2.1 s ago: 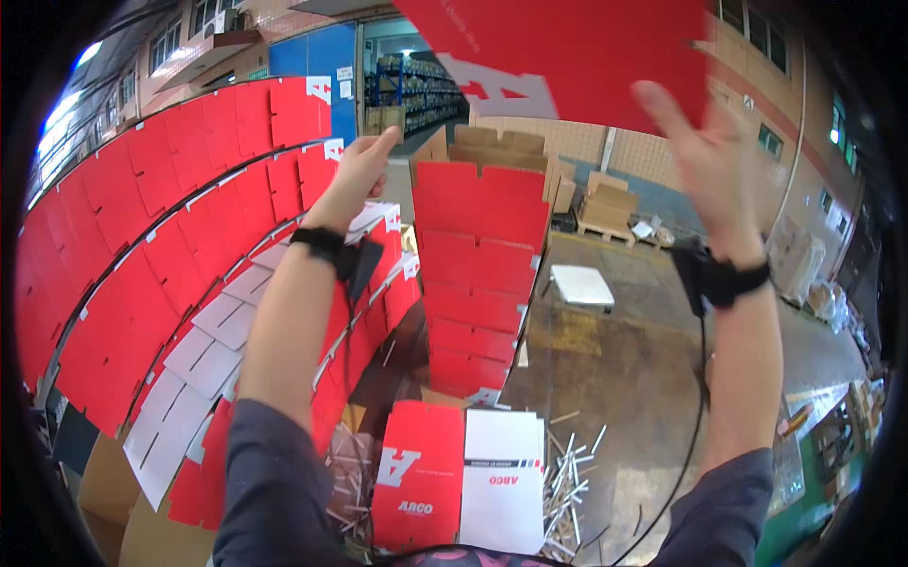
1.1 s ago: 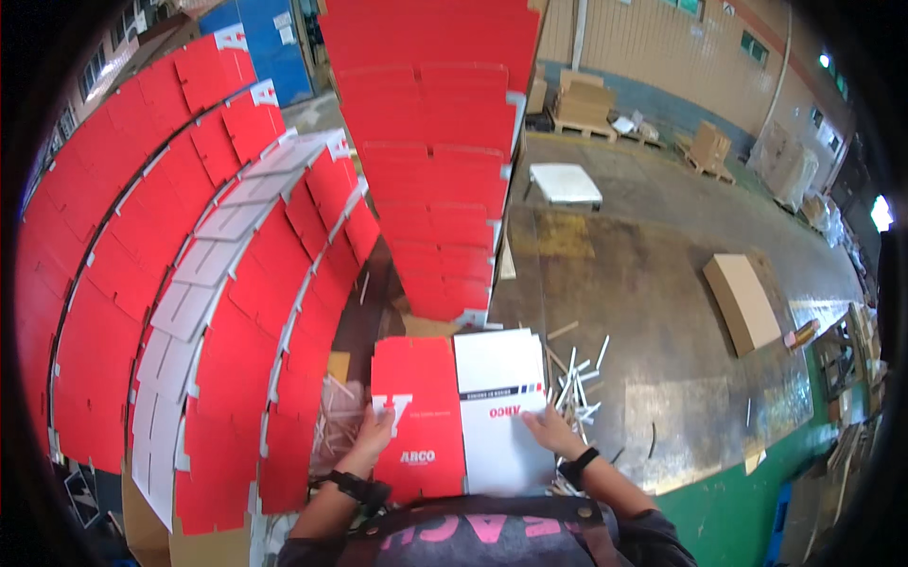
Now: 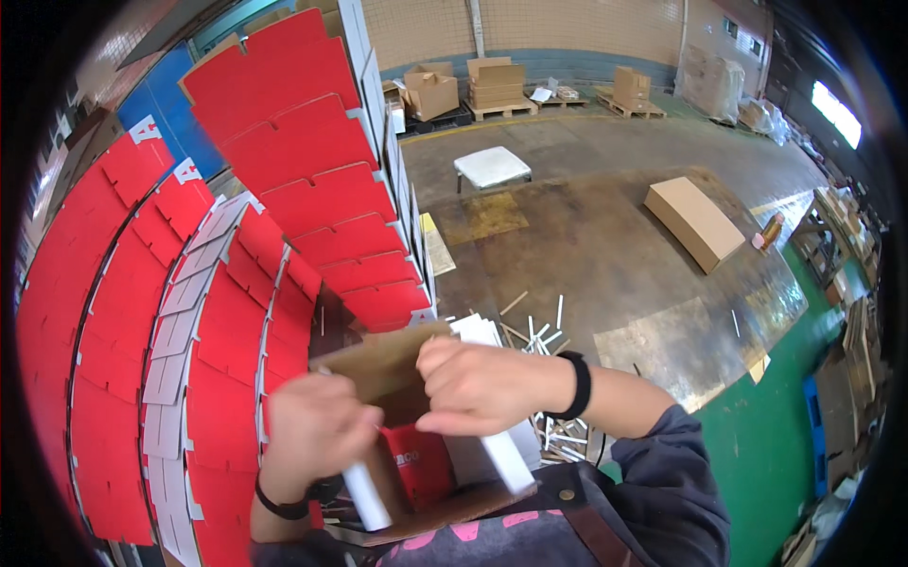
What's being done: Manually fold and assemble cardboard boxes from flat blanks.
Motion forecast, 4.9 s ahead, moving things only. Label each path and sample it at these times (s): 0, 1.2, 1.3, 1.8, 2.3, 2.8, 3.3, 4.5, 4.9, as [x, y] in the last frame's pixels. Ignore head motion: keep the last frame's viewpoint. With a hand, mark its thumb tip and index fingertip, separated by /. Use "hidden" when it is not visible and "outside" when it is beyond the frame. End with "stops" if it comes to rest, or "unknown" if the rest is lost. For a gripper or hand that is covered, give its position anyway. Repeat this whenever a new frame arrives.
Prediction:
red and white cardboard box: [418, 425] [391, 457] [380, 450] [388, 462] [387, 464] [418, 447] [421, 468] [417, 453] [390, 470]
left hand: [372, 420]/[340, 429] [326, 459]/[320, 455] [293, 451]/[282, 447] [428, 485]/[401, 466] [430, 491]/[394, 477] [472, 485]/[465, 431] [468, 504]/[492, 483] [410, 436]/[378, 413] [371, 465]/[363, 414]
right hand: [432, 431]/[468, 414] [439, 428]/[457, 415] [447, 426]/[465, 411] [446, 457]/[464, 437] [445, 498]/[438, 466] [413, 401]/[353, 357] [423, 442]/[388, 405] [499, 402]/[497, 375] [545, 358]/[529, 349]

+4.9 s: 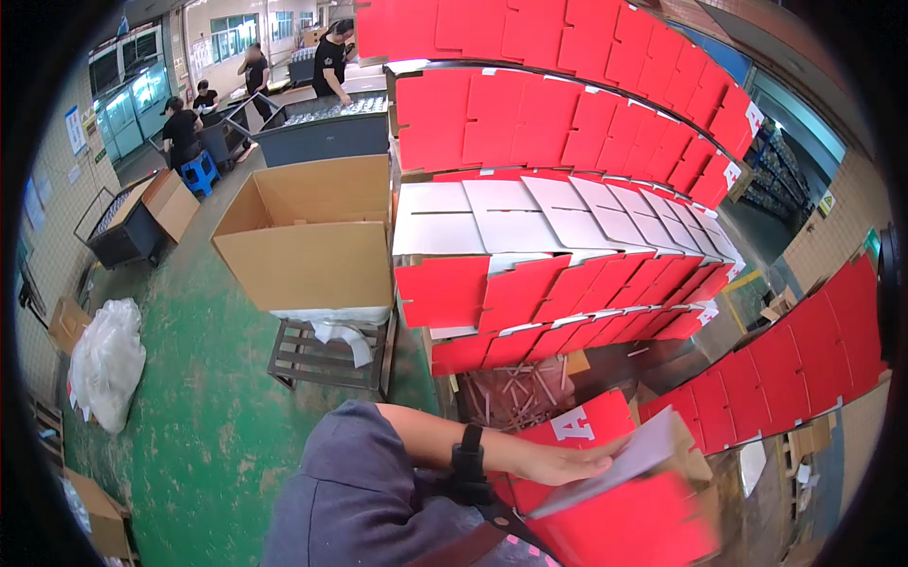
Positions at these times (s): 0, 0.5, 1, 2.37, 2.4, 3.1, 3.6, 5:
red and white cardboard box: [624, 503] [595, 516] [592, 521] hidden hidden hidden hidden hidden
red and white cardboard box: [585, 428] [585, 428] [585, 428] [585, 428] [585, 428] [573, 478] [625, 518] [628, 500]
left hand: [604, 474]/[624, 447] [587, 469]/[593, 466] [567, 472]/[582, 468] [858, 233]/[841, 249] [858, 232]/[840, 249] [540, 416]/[543, 410] [614, 497]/[614, 509] [581, 402]/[601, 391]
right hand: outside/[668, 566] outside/[632, 549] [610, 560]/[632, 539] unknown

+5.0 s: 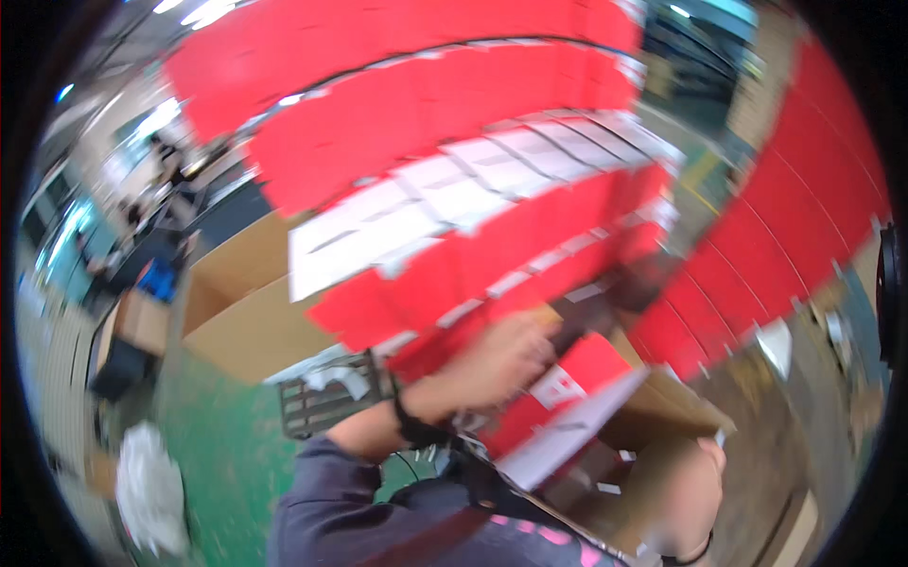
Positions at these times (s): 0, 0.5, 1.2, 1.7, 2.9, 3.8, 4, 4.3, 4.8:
red and white cardboard box: [610, 454] [617, 435] [625, 438] [621, 441] [611, 464] [595, 461] [594, 471] [612, 458] hidden
left hand: [536, 366]/[553, 347] [616, 500]/[632, 475] [608, 500]/[643, 460] [612, 508]/[636, 487] [587, 439]/[591, 411] [539, 427]/[542, 425] [529, 430]/[535, 429] [531, 414]/[569, 396] [730, 109]/[718, 116]
right hand: [657, 494]/[665, 489] [662, 480]/[672, 477] [682, 429]/[707, 386] [655, 467]/[656, 423] [642, 493]/[637, 490] [627, 528]/[629, 491] [582, 556]/[580, 519] [591, 533]/[600, 527] unknown

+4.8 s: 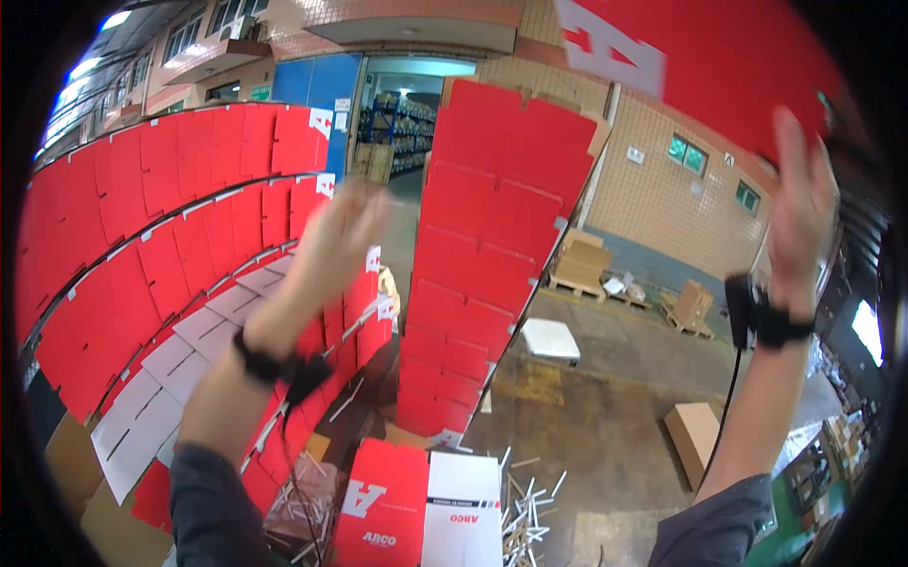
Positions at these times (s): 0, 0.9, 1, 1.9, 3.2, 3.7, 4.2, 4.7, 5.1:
red and white cardboard box: [695, 64] hidden hidden [497, 138] hidden hidden hidden hidden hidden
stack of nested red and white boxes: [471, 283] [471, 283] [484, 289] [457, 265] [287, 306] stops
red and white cardboard box: [423, 506] [423, 506] [423, 506] [423, 506] [423, 506] [414, 497] [485, 505] [452, 519] [458, 519]
right hand: [792, 127]/[774, 102] [585, 290]/[582, 290] [548, 349]/[553, 362] [472, 376]/[462, 369] [506, 511]/[508, 510] [481, 512]/[491, 512] [493, 501]/[500, 466] [441, 554]/[457, 550] [495, 532]/[497, 507]

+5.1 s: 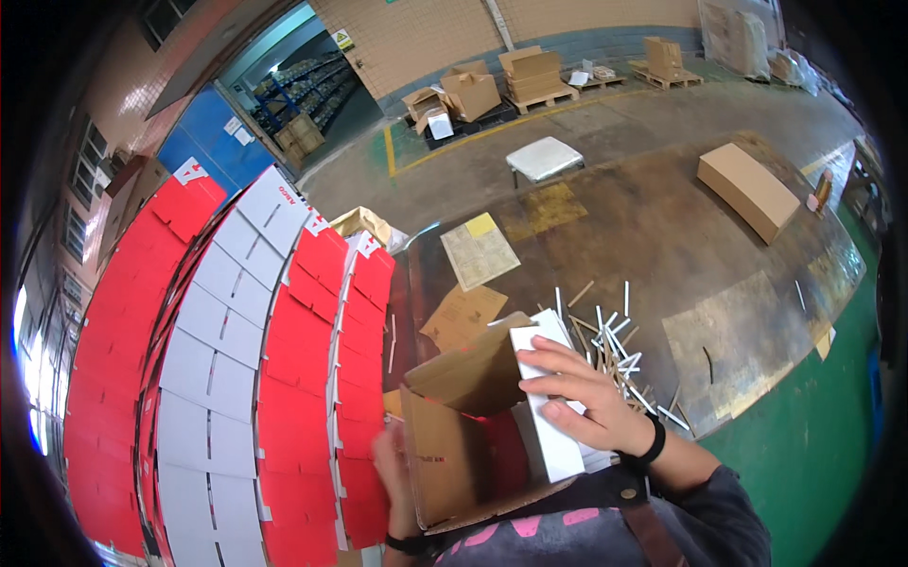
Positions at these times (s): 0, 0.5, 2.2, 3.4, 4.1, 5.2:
red and white cardboard box: [482, 425] [492, 436] [462, 442] [518, 439] [517, 437] [484, 410]
left hand: [366, 460]/[379, 437] [506, 507]/[506, 464] [477, 519]/[484, 490] [498, 439]/[467, 411] [464, 468]/[439, 438] [449, 439]/[422, 426]
right hand: [543, 414]/[529, 385] [533, 455]/[527, 432] [594, 489]/[546, 460] [577, 407]/[583, 402] [600, 414]/[593, 371] [575, 440]/[562, 435]

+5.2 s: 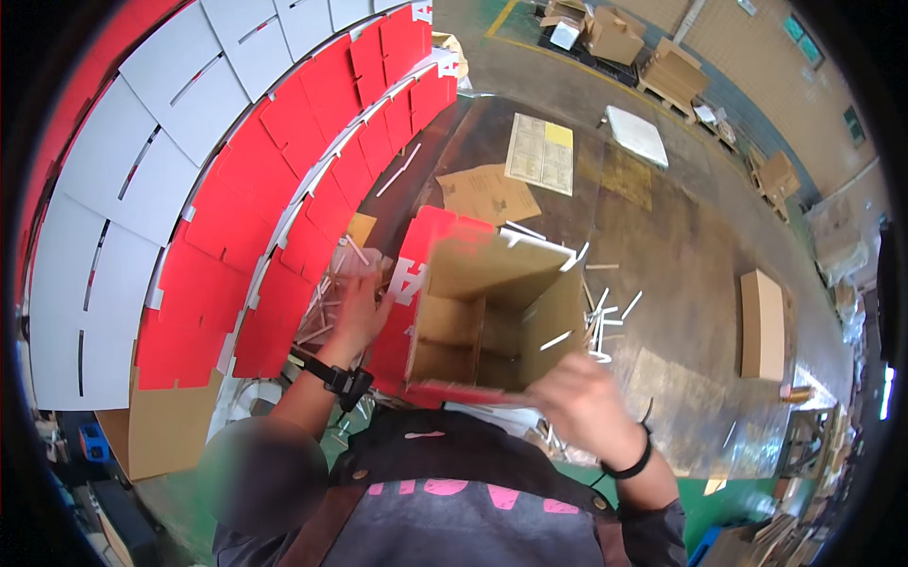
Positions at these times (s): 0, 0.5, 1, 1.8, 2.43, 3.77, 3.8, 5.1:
red and white cardboard box: [494, 319] [525, 140] [531, 152] stops
red and white cardboard box: [443, 234] [483, 313] [492, 302] [504, 346] [542, 367] [507, 331] [508, 331] [514, 330]
left hand: [393, 303]/[373, 272] [418, 315]/[394, 284] [384, 291]/[385, 280] [475, 296]/[442, 288] [439, 360]/[434, 318] [404, 332]/[419, 320] [405, 333]/[415, 325] [528, 422]/[540, 369]
right hand: [544, 407]/[538, 394] [547, 192]/[553, 148] [572, 310]/[581, 309] [590, 399]/[611, 382] [618, 369]/[625, 365] [478, 425]/[439, 348] [478, 428]/[443, 350] [516, 403]/[534, 381]

